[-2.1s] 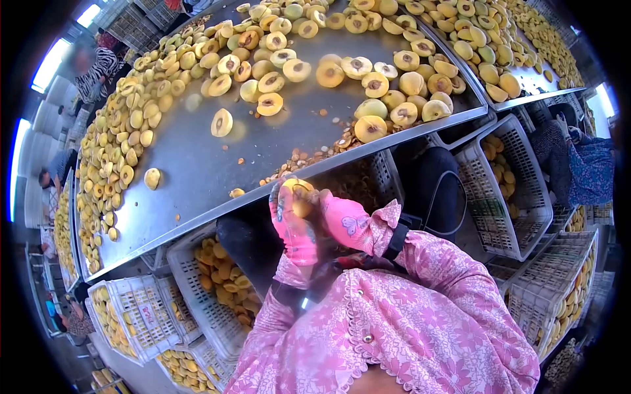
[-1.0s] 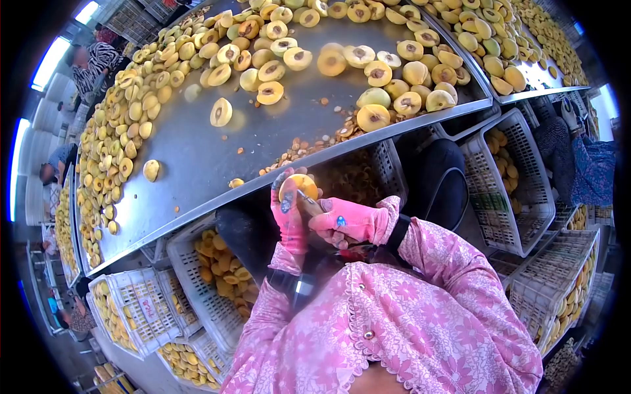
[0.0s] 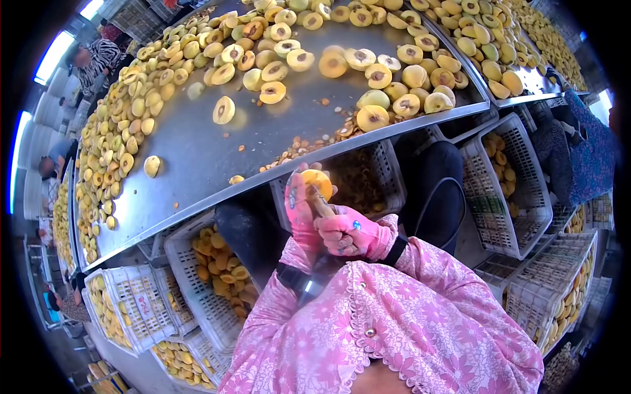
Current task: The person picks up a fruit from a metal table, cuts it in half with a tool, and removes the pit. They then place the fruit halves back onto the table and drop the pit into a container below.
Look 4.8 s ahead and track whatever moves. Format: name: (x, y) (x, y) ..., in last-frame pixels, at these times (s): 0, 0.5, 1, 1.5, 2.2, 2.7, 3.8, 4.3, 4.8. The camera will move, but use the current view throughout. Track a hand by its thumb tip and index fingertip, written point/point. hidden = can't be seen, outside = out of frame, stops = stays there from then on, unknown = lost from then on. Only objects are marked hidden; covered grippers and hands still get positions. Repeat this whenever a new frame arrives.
wooden-handled pitting tool: (319, 203) (323, 207) (336, 198) (336, 176) (336, 142) (350, 181) (337, 191) (329, 192) (334, 196)
yellow peach half: (314, 185) (315, 187) (202, 231) hidden hidden hidden hidden hidden hidden
yellow peach half: (224, 110) (224, 110) (224, 110) (220, 106) (314, 153) (319, 166) (325, 185) (322, 182) (323, 188)
left hand: (295, 176)/(306, 164) (290, 179)/(307, 168) (183, 224)/(190, 215) (216, 108)/(201, 111) (320, 154)/(313, 141) (314, 165)/(318, 152) (318, 172)/(319, 164) (314, 169)/(312, 163) (313, 175)/(316, 173)
right hand: (324, 224)/(333, 227) (329, 220)/(342, 228) (332, 215)/(333, 210) (348, 233)/(349, 225) (329, 164)/(330, 138) (349, 202)/(353, 193) (344, 199)/(350, 211) (334, 208)/(336, 211) (336, 214)/(339, 215)

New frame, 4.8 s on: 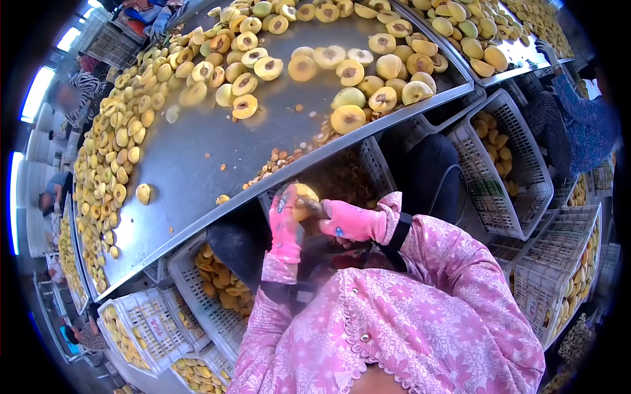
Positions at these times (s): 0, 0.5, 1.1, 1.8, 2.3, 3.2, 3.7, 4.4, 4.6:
wooden-handled pitting tool: (315, 207) (313, 208) (316, 206) (308, 216) (313, 219) (322, 225) (318, 229) (303, 233) (320, 219)
yellow peach half: (303, 201) (306, 201) (309, 203) (304, 201) (313, 204) (318, 208) (315, 210) (297, 209) (284, 210)
left hand: (292, 188)/(296, 185) (294, 187)/(295, 185) (296, 193)/(302, 191) (295, 191)/(295, 191) (309, 194)/(308, 195) (307, 195)/(307, 191) (308, 197)/(306, 193) (282, 198)/(293, 194) (270, 201)/(284, 193)
right hand: (320, 226)/(324, 226) (320, 211)/(321, 223) (325, 208)/(331, 227) (312, 230)/(318, 233) (317, 230)/(325, 236) (319, 244)/(324, 246) (317, 249)/(326, 251) (307, 255)/(311, 254) (317, 239)/(322, 236)

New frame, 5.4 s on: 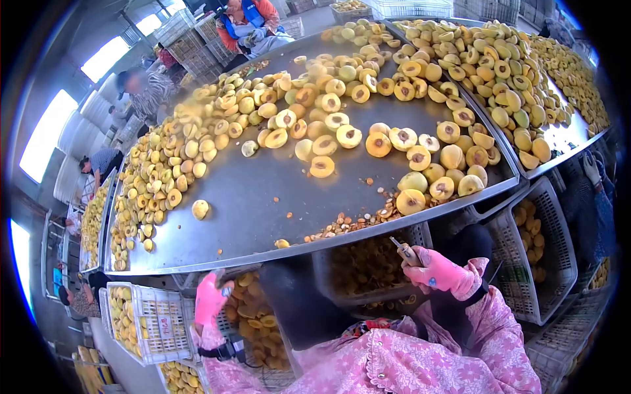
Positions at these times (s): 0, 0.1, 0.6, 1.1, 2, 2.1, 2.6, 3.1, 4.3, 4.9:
wooden-handled pitting tool: (406, 253) (398, 244) (363, 255) (354, 266) (380, 226) (383, 236) (372, 260) (371, 265) (369, 291) (390, 254)
yellow peach half: (276, 139) (276, 139) (277, 137) (288, 155) (357, 244) (355, 242) (362, 249) (368, 249) hidden hidden
orange-yellow peach half: (321, 166) (321, 166) (321, 166) (321, 166) (321, 166) (321, 166) (321, 166) (321, 166) (321, 166) (336, 189)
left hand: (232, 287)/(221, 271) (234, 242)/(231, 233) (275, 128)/(264, 125) (291, 148)/(283, 147) (343, 229)/(359, 225) (337, 227)/(352, 224) (346, 236)/(356, 231) (360, 233)/(364, 229) (261, 226)/(252, 219) (332, 184)/(335, 180)
right hand: (406, 271)/(407, 268) (398, 261)/(401, 258) (372, 263)/(373, 261) (364, 272)/(365, 273) (375, 246)/(382, 233) (378, 255)/(384, 244) (372, 276)/(378, 274) (370, 276)/(371, 278) (370, 303)/(371, 298) (388, 274)/(392, 262)

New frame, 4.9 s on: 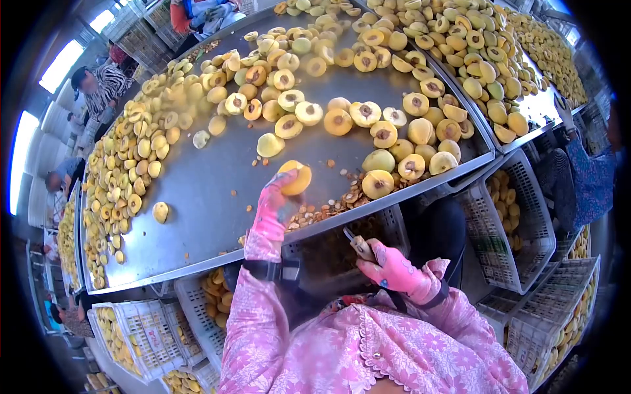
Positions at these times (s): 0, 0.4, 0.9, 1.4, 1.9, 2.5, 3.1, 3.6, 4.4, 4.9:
wooden-handled pitting tool: (360, 246) (326, 257) (328, 260) (330, 263) (322, 273) (335, 276) (338, 270) (333, 240) (336, 246) (328, 247)
orange-yellow peach half: (294, 177) (301, 247) (313, 254) (320, 254) (317, 255) (255, 271) hidden hidden hidden hidden
pale greenish-yellow peach half: (270, 145) (270, 145) (270, 145) (270, 145) (270, 145) (270, 145) (270, 145) (276, 197) (316, 237) (311, 237)
left hand: (289, 174)/(292, 168) (277, 235)/(296, 227) (293, 242)/(304, 234) (314, 238)/(315, 236) (314, 242)/(315, 239) (243, 260)/(247, 251) (277, 144)/(253, 137) (250, 199)/(276, 179) (301, 242)/(309, 219) (311, 235)/(307, 223)
right hand: (360, 269)/(363, 254) (331, 274)/(335, 263) (333, 279)/(338, 270) (335, 270)/(335, 277) (328, 285)/(332, 292) (343, 300)/(346, 296) (346, 271)/(344, 276) (337, 260)/(337, 246) (339, 269)/(339, 263) (335, 270)/(341, 259)

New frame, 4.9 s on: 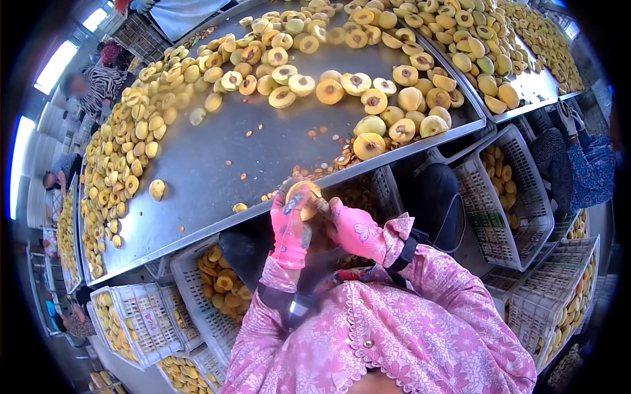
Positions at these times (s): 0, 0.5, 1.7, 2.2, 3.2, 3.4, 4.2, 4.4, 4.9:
wooden-handled pitting tool: (320, 204) (314, 204) (305, 220) (298, 219) (488, 123) (489, 122) (468, 129) (462, 144) (475, 162)
pale greenish-yellow peach half: (304, 199) (298, 198) (289, 216) (286, 217) (455, 93) (458, 107) (457, 115) stops
large yellow peach half: (369, 146) (369, 146) (369, 146) (369, 146) (369, 146) (369, 146) (369, 146) (333, 152) (320, 161)
greenish peach half: (370, 127) (370, 127) (370, 127) (370, 127) hidden hidden (358, 128) (302, 151) hidden
orange peach half with pit: (329, 92) (329, 92) (329, 92) (329, 92) (329, 92) (329, 92) (310, 100) (264, 121) (212, 143)
pale peach half with pit: (356, 84) (356, 84) (356, 84) (356, 84) (356, 84) (356, 84) (338, 87) (290, 106) (239, 125)
round yellow peach half: (410, 98) (410, 98) (410, 98) (410, 98) (410, 98) (410, 98) (393, 104) (339, 122) (310, 130)
round yellow peach half: (391, 116) (391, 116) (391, 116) (391, 116) hidden hidden (379, 120) (328, 142) hidden
left hand: (303, 188)/(299, 179) (302, 190)/(294, 179) (288, 213)/(278, 201) (279, 212)/(276, 201) (469, 96)/(461, 78) (465, 114)/(467, 91) (397, 111)/(393, 91) (347, 130)/(346, 108) (416, 70)/(413, 52)
right hand: (328, 227)/(334, 216) (322, 218)/(328, 216) (313, 229)/(319, 229) (303, 228)/(305, 224) (480, 125)/(475, 126) (481, 125)/(477, 126) (462, 136)/(456, 136) (456, 156)/(452, 148) (470, 171)/(466, 172)

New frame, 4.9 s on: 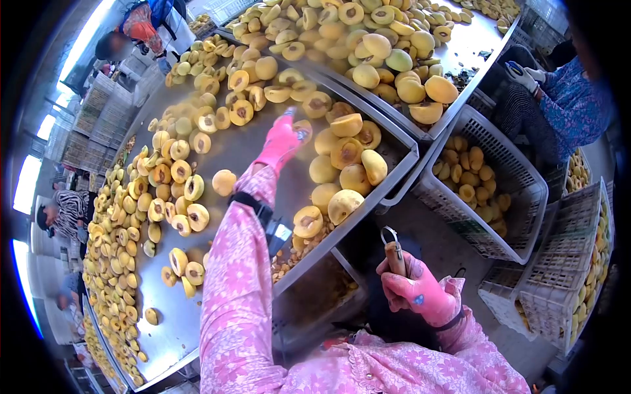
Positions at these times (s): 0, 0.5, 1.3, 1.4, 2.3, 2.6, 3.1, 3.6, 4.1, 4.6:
wooden-handled pitting tool: (394, 256) (359, 286) (272, 335) (272, 345) (277, 363) (280, 358) (286, 352) (282, 375) (298, 348) (253, 339)
yellow peach half: (302, 131) (243, 247) (269, 332) (265, 332) (268, 343) (270, 342) (277, 337) (278, 342) (239, 356) (272, 340)
round yellow peach half: (231, 249) (214, 262) stops
left hand: (304, 131)/(294, 108) (250, 263)/(244, 238) (231, 354)/(247, 330) (238, 348)/(252, 330) (235, 356)/(247, 340) (241, 354)/(249, 340) (258, 345)/(261, 335) (263, 352)/(266, 338) (228, 362)/(225, 353) (247, 345)/(256, 337)
right hand: (385, 277)/(384, 274) (353, 307)/(349, 294) (269, 354)/(266, 337) (263, 358)/(259, 341) (285, 376)/(288, 366) (289, 370)/(291, 361) (298, 363)/(302, 355) (290, 387)/(296, 386) (309, 361)/(314, 351) (260, 361)/(260, 339)

